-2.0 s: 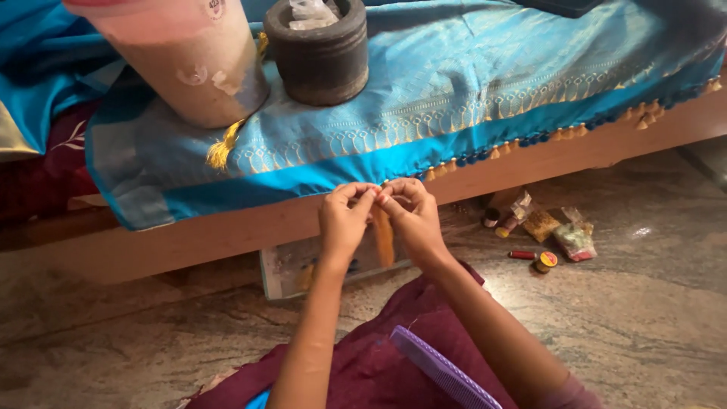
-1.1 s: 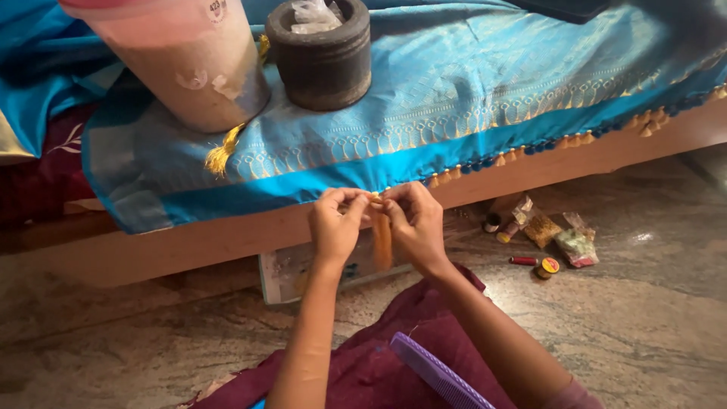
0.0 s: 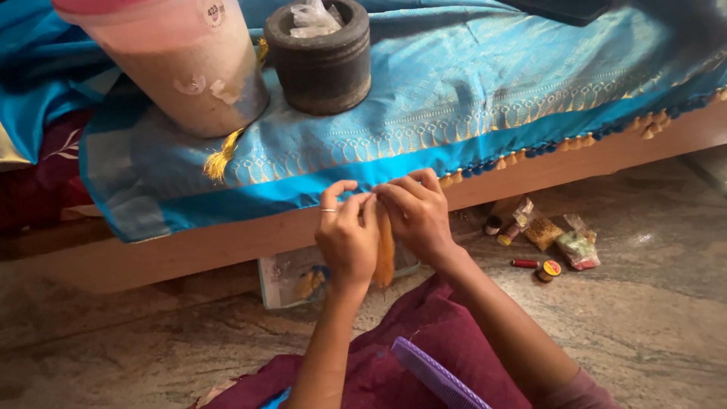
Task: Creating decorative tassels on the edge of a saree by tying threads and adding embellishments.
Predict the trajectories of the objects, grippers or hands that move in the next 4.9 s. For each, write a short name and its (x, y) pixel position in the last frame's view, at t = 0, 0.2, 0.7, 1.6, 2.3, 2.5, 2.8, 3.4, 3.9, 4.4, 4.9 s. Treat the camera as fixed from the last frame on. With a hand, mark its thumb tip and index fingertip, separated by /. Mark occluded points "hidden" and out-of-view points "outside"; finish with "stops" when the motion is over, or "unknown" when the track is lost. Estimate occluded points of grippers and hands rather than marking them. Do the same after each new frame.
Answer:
golden-orange thread bundle: (385, 245) (386, 246) (386, 231) (400, 237) (385, 238) (386, 238) (392, 238) (388, 231) (389, 234) (390, 233) (375, 218)
left hand: (372, 195)/(367, 196) (374, 198)/(370, 197) (365, 191)/(362, 195) (385, 181)/(386, 205) (377, 202)/(381, 207) (377, 205)/(381, 206) (379, 205)/(381, 206) (370, 200)/(379, 203) (366, 201)/(372, 205) (365, 203)/(368, 208) (363, 198)/(360, 191)
right hand: (383, 195)/(380, 187) (387, 196)/(384, 189) (394, 193)/(393, 194) (399, 181)/(401, 184) (387, 215)/(389, 207) (392, 236)/(393, 229) (428, 369)/(425, 366) outside/(497, 396) (484, 284)/(493, 295) (476, 278)/(488, 286) (493, 290)/(493, 279)

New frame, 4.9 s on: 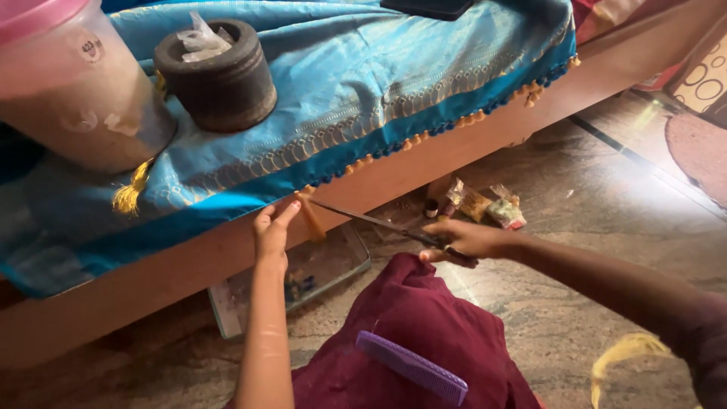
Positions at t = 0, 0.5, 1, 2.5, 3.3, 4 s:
golden-orange thread bundle: (312, 219) (328, 247) (315, 227) (317, 233) (314, 246) (324, 274)
black-handled scissors: (404, 232) (401, 204) (389, 186) (376, 188) (381, 196) hidden
left hand: (296, 203)/(292, 198) (299, 202)/(309, 202) (303, 207)/(316, 207) (304, 212)/(319, 220) (292, 223)/(300, 219) (286, 247)/(300, 242)
right hand: (424, 257)/(424, 249) (434, 233)/(454, 209) (428, 215)/(440, 185) (414, 213)/(419, 189) (433, 202)/(421, 191) (368, 339)/(363, 289)

